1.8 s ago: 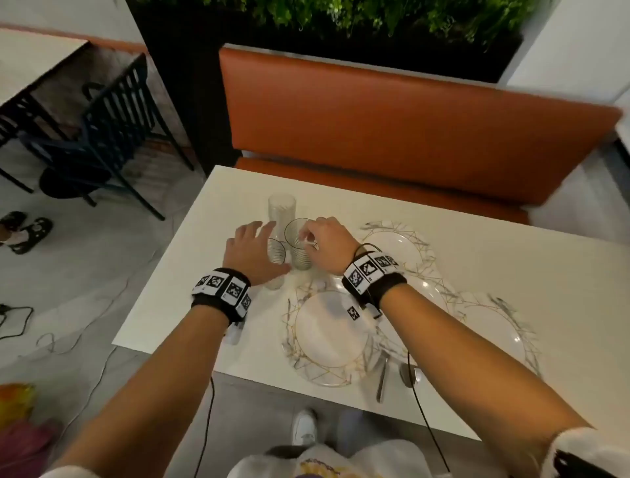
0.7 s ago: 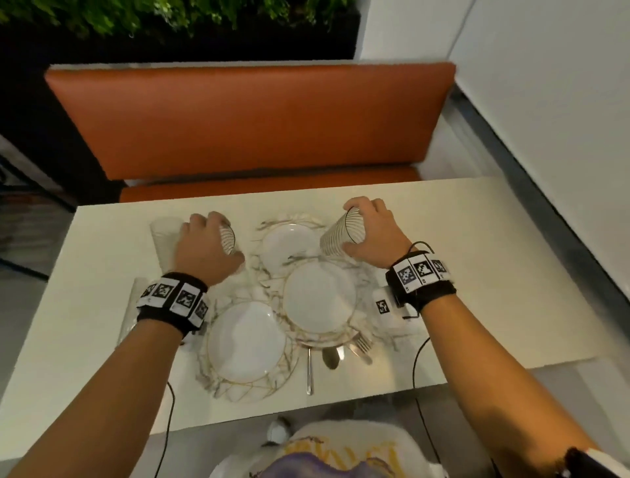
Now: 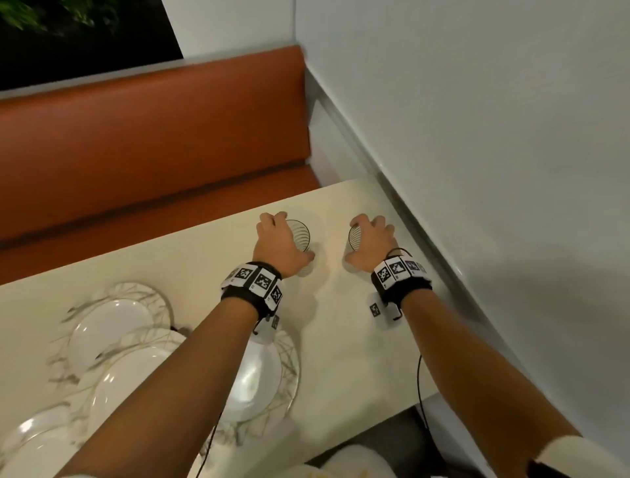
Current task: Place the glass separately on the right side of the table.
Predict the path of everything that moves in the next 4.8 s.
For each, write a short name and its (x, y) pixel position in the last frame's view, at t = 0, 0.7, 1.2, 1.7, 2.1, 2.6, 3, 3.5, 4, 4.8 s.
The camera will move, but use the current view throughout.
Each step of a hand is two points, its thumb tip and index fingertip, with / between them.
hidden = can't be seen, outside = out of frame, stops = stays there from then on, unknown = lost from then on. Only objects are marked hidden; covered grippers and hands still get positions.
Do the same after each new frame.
ribbed clear glass: (297, 238) (340, 218) (348, 209) stops
ribbed clear glass: (354, 244) (370, 212) (375, 203) (378, 195) (381, 201) stops
ribbed clear glass: outside outside outside outside outside outside outside outside outside (158, 300)
ribbed clear glass: outside outside outside outside outside outside outside outside outside (226, 280)
left hand: (314, 253)/(283, 216) (354, 230)/(325, 199) (361, 220)/(332, 193) (343, 222)/(318, 203) (190, 292)/(197, 285) outside outside outside outside (179, 295)/(143, 262)
right hand: (348, 259)/(354, 228) (359, 214)/(383, 188) (366, 201)/(389, 180) (371, 193)/(375, 178) (214, 267)/(208, 259) outside outside outside outside (208, 291)/(239, 241)

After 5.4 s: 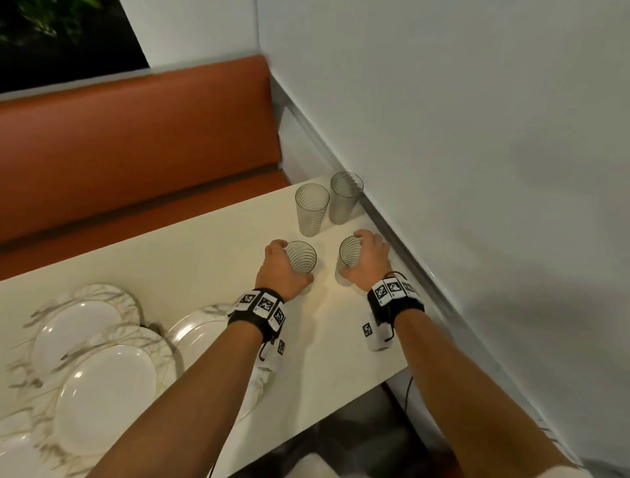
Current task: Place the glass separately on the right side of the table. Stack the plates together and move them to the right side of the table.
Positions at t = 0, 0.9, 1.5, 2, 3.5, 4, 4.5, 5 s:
ribbed clear glass: (299, 260) (325, 232) (325, 229) (332, 233) stops
ribbed clear glass: (349, 257) (358, 227) (358, 221) (364, 224) stops
white plate with gold-patterned rim: (105, 397) (105, 397) (105, 397) (105, 397) (88, 334) (96, 350) (104, 325) (136, 322)
white plate with gold-patterned rim: (212, 353) (212, 353) (212, 353) (212, 353) (212, 353) (221, 361) (239, 332) (213, 279)
left hand: (313, 276)/(285, 245) (337, 237)/(306, 219) (342, 234)/(309, 220) (223, 288)/(226, 283) outside/(21, 351) (14, 365)/(16, 368) (37, 339)/(41, 333) (69, 333)/(86, 331)
right hand: (340, 271)/(357, 237) (346, 228)/(370, 209) (349, 222)/(379, 201) (282, 255)/(275, 246) (179, 297)/(177, 290) (255, 334)/(268, 316) (273, 294)/(273, 292) (253, 238)/(249, 236)

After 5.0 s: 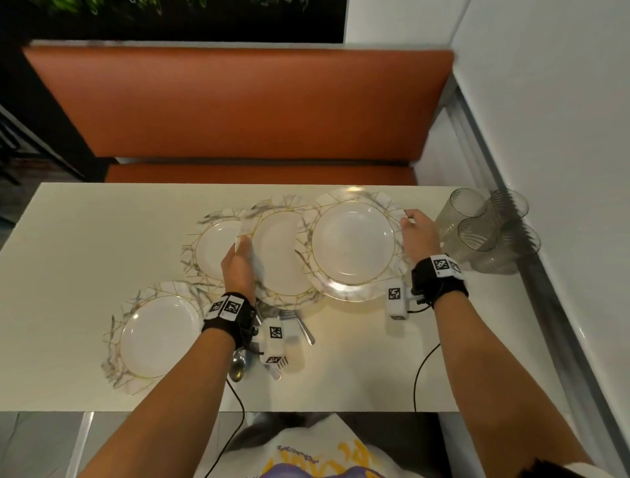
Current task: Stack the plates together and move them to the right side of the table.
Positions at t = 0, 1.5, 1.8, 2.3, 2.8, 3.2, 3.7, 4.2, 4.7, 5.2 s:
white plate with gold-patterned rim: (283, 251) (147, 227) (143, 227) (143, 220) (164, 246) (184, 260) (161, 267) (92, 291) (52, 269) (97, 275)
white plate with gold-patterned rim: (352, 242) (157, 225) (152, 227) (152, 219) (170, 244) (186, 258) (164, 265) (99, 290) (61, 266) (102, 274)
white plate with gold-patterned rim: (224, 248) (239, 252) (241, 252) (273, 215) (221, 247) (196, 255) (172, 262) (109, 287) (72, 264) (111, 272)
white plate with gold-patterned rim: (160, 336) (160, 336) (160, 336) (160, 336) (160, 336) (160, 336) (160, 336) (155, 341) (162, 314) (157, 276)
left hand: (248, 238)/(250, 243) (102, 222)/(83, 204) (100, 223)/(82, 205) (101, 213)/(86, 193) (118, 234)/(116, 212) (116, 239)/(124, 223) (116, 267)/(97, 258) (52, 285)/(27, 266) (14, 263)/outside (65, 264)/(55, 242)
right hand: (406, 220)/(400, 217) (267, 238)/(276, 233) (266, 242)/(275, 234) (308, 195)/(309, 189) (256, 228)/(254, 221) (245, 241)/(250, 228) (224, 245)/(229, 228) (194, 301)/(210, 295) (202, 279)/(212, 282) (206, 243)/(205, 243)

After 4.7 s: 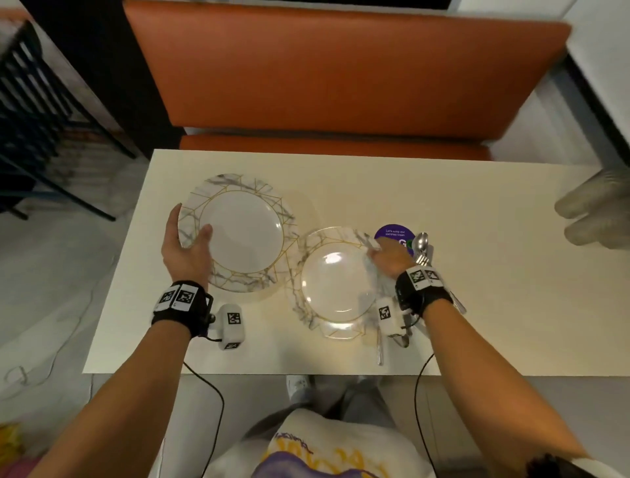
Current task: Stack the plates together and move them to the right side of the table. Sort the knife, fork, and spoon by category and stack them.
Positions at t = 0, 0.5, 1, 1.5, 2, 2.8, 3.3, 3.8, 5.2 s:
white plate with gold-patterned rim: (239, 235) (282, 242) (329, 252) (373, 257) (488, 280) (599, 294) stops
white plate with gold-patterned rim: (239, 233) (282, 241) (329, 251) (374, 256) (488, 279) (600, 294) stops
white plate with gold-patterned rim: (240, 232) (282, 240) (329, 250) (373, 255) (487, 279) (597, 294) (603, 295) stops
white plate with gold-patterned rim: (339, 282) (352, 243) (330, 248) (373, 254) (486, 279) (597, 294) (603, 295) stops
left hand: (208, 227)/(181, 206) (253, 229)/(238, 207) (276, 225)/(280, 216) (340, 241)/(322, 226) (455, 264)/(435, 244) (572, 277)/(544, 255) (526, 260)/(521, 259) (413, 267)/(407, 261) (387, 278)/(385, 276)
right hand: (372, 248)/(373, 252) (394, 211)/(387, 212) (379, 237)/(382, 226) (410, 253)/(425, 236) (522, 285)/(542, 277) outside (606, 287)/(616, 270) (449, 273)/(441, 272) (400, 308)/(410, 312)

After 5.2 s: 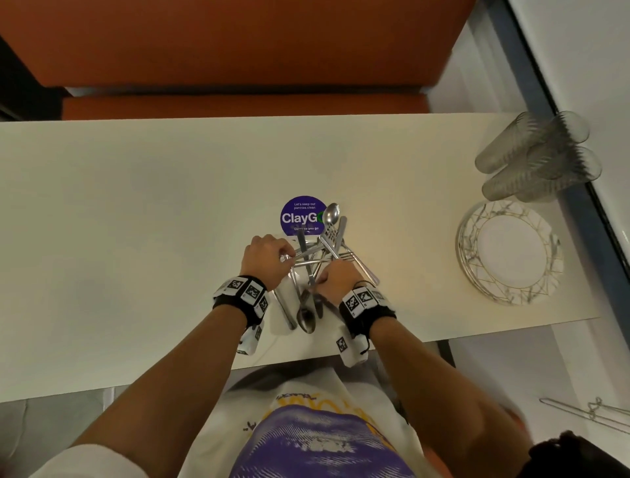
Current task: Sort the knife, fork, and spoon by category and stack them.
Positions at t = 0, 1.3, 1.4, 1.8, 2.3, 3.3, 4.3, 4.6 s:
steel table knife: (303, 254) (320, 211) (309, 213) (295, 216) (293, 213) (300, 212) (287, 213) (293, 218)
steel table knife: (337, 246) (337, 246) (337, 246) (335, 249) (340, 246) (346, 183) (304, 204) (294, 215)
left hand: (293, 258)/(292, 255) (312, 225)/(325, 228) (302, 228)/(315, 232) (292, 233)/(303, 232) (296, 225)/(301, 224) (304, 212)/(315, 208) (288, 208)/(305, 211) (291, 208)/(307, 213)
right hand: (308, 289)/(320, 292) (354, 192)/(346, 204) (349, 208)/(346, 214) (344, 225)/(359, 232) (341, 219)/(354, 224) (375, 180)/(381, 176) (308, 171)/(310, 176) (296, 177)/(306, 171)

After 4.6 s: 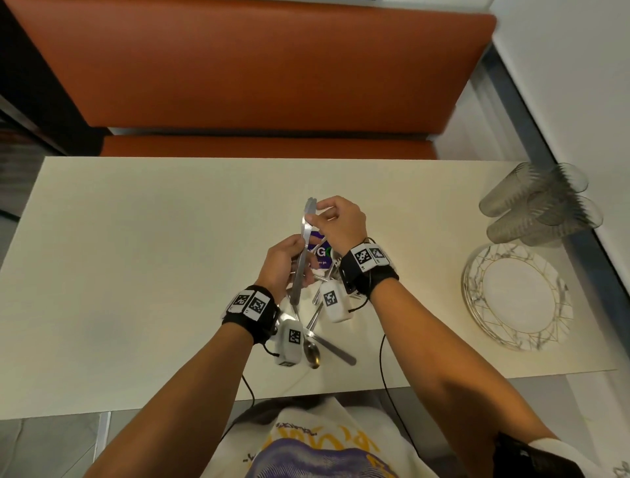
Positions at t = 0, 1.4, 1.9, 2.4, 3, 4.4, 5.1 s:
steel table knife: (302, 251) (243, 268) (233, 235) (162, 228) (248, 239) (276, 254) (292, 298)
steel table knife: (304, 248) (242, 268) (232, 235) (161, 228) (248, 240) (276, 254) (293, 298)
steel table knife: hidden (296, 284) (275, 258) (249, 250) (297, 249) (277, 252) (293, 296)
left hand: (301, 241)/(316, 247) (250, 277)/(251, 291) (259, 262)/(239, 267) (204, 244)/(186, 256) (247, 243)/(258, 270) (274, 260)/(278, 288) (305, 325)/(290, 329)
right hand: (308, 214)/(317, 208) (307, 279)/(300, 280) (278, 257)/(277, 257) (282, 266)/(282, 265) (321, 199)/(315, 208) (302, 237)/(295, 235) (324, 336)/(326, 337)

